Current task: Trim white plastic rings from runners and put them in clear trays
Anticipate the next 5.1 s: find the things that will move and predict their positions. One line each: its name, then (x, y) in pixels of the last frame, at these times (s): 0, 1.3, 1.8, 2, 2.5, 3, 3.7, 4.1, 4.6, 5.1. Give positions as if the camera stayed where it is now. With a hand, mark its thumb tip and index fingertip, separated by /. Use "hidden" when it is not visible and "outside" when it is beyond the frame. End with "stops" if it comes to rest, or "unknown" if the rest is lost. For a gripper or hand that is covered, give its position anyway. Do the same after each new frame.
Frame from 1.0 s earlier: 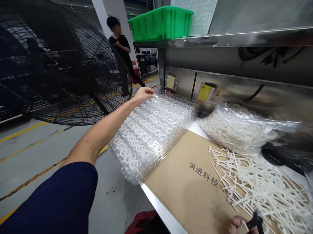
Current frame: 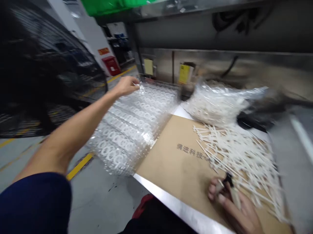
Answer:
cutting pliers with beige handles: (228, 187) (182, 214) (187, 207) (188, 204) (193, 213) (212, 205) (212, 199) stops
white plastic ring: hidden (204, 166) (196, 160) (193, 158) (187, 154) (188, 159) (194, 179) (196, 182) (197, 184) (197, 184)
curved white plastic runner: hidden hidden hidden hidden (196, 154) (200, 159) (213, 176) (214, 179) (215, 182) (216, 183)
left hand: (139, 89)/(139, 85) (208, 170)/(199, 165) unknown
right hand: (217, 195)/(211, 185) (193, 220)/(184, 202) (196, 210)/(185, 195) (196, 206)/(185, 193) (204, 223)/(194, 205) (213, 216)/(206, 205) (213, 208)/(207, 208) (212, 208)/(208, 209) (213, 207)/(208, 209) (212, 206)/(210, 212)

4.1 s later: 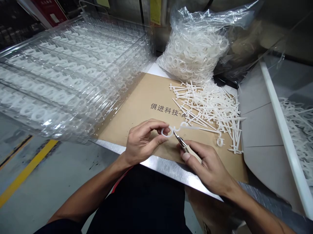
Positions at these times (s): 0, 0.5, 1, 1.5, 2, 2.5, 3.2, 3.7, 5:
cutting pliers with beige handles: (183, 144) (184, 145) (183, 144) (184, 145) (184, 144) (183, 143) (184, 142) (183, 143) (189, 136)
white plastic ring: (167, 131) (168, 133) (168, 134) (169, 134) (169, 134) (169, 132) (169, 134) (170, 134) (174, 141)
curved white plastic runner: (186, 124) (187, 127) (188, 128) (188, 129) (189, 129) (189, 130) hidden hidden hidden
left hand: (168, 138)/(169, 126) (168, 139)/(170, 127) (169, 140)/(171, 128) (169, 140)/(172, 129) (170, 140)/(172, 129) (171, 139)/(169, 128) (170, 142)/(168, 129) (173, 145)/(169, 129) (178, 151)/(176, 138)
right hand: (183, 151)/(179, 154) (184, 151)/(180, 155) (183, 151)/(181, 156) (183, 150)/(182, 158) (184, 150)/(181, 158) (183, 148)/(186, 161) (183, 148)/(181, 158) (183, 149)/(180, 158) (183, 145)/(180, 149)

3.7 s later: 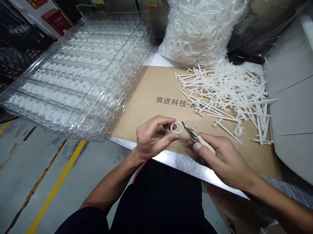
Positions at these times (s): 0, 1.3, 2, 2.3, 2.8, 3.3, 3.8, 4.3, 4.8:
cutting pliers with beige handles: (193, 135) (200, 128) (209, 126) (217, 121) stops
white plastic ring: (177, 127) (182, 134) (194, 142) (192, 140) stops
left hand: (182, 138)/(176, 121) (187, 144)/(184, 131) (196, 149)/(198, 140) (195, 148)/(193, 138) (199, 151)/(194, 139) (198, 150)/(194, 139) (198, 150)/(193, 138) (198, 152)/(191, 138) (196, 153)/(191, 138)
right hand: (194, 142)/(192, 152) (193, 138)/(191, 142) (194, 138)/(196, 135) (198, 138)/(197, 129) (199, 142)/(197, 131) (200, 142)/(198, 130) (203, 140)/(198, 130) (208, 136)/(199, 129) (213, 133)/(199, 129)

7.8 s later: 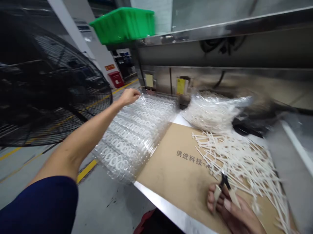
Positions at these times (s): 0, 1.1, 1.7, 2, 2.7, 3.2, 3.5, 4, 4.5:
cutting pliers with beige handles: (224, 185) (194, 219) (194, 217) (195, 217) (199, 220) (200, 220) (201, 219) (209, 202) (213, 210)
white plastic ring: hidden hidden hidden hidden (187, 162) (184, 165) (183, 153) (197, 175) (194, 185)
curved white plastic runner: hidden hidden hidden hidden hidden (177, 178) (185, 162) (210, 182) (203, 188)
left hand: (141, 97)/(139, 97) (233, 168)/(242, 149) (241, 189)/(268, 170) (263, 200)/(262, 199) (191, 167)/(183, 164) (187, 167)/(188, 163) (186, 154)/(183, 146) (200, 180)/(195, 167) (193, 186)/(195, 181)
right hand: (222, 199)/(210, 189) outside/(197, 216) (197, 233)/(196, 212) (197, 232)/(195, 210) (202, 232)/(197, 213) outside/(198, 214) (204, 232)/(198, 213) (210, 209)/(210, 194) (213, 218)/(211, 199)

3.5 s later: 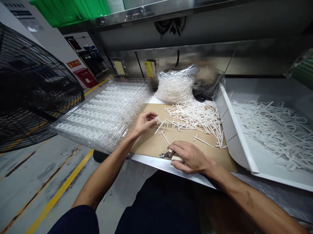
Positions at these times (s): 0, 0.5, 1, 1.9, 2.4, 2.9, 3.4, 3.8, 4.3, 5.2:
cutting pliers with beige handles: (170, 155) (175, 143) (175, 144) (184, 135) (177, 142) (174, 144) (175, 144) (175, 144) (175, 144) (176, 140)
white plastic ring: (157, 121) (167, 131) (166, 139) (166, 138) (160, 135) (161, 137) stops
curved white plastic runner: (159, 128) (176, 132) (173, 139) (174, 134) (169, 129) (173, 131) (175, 134) (176, 134) (176, 134) hidden
left hand: (159, 121)/(157, 117) (167, 131)/(166, 128) (166, 140)/(167, 137) (166, 141)/(167, 136) (161, 138)/(160, 132) (162, 140)/(160, 133) (164, 141)/(162, 134) (165, 142)/(163, 134) (164, 142)/(163, 133) (164, 140)/(162, 133)
right hand: (172, 161)/(168, 153) (175, 148)/(175, 138) (176, 149)/(173, 138) (185, 143)/(177, 136) (177, 144)/(174, 149) (174, 145)/(173, 153) (174, 146)/(173, 153) (174, 145)/(174, 154) (174, 145)/(174, 153) (176, 141)/(178, 154)

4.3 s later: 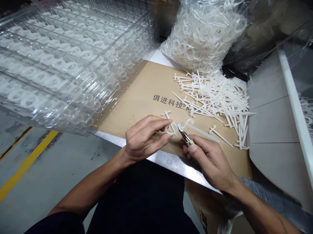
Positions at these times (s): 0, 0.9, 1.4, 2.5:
cutting pliers with beige handles: (186, 138) (188, 131) (184, 144) (181, 137)
white plastic ring: (171, 129) (171, 125) (164, 123) (163, 121)
left hand: (171, 133)/(174, 122) (172, 131)/(171, 120) (170, 130)/(164, 118) (168, 127)/(161, 118)
right hand: (188, 143)/(181, 149) (191, 135)/(186, 151) (183, 154)/(182, 139) (182, 143)/(183, 130)

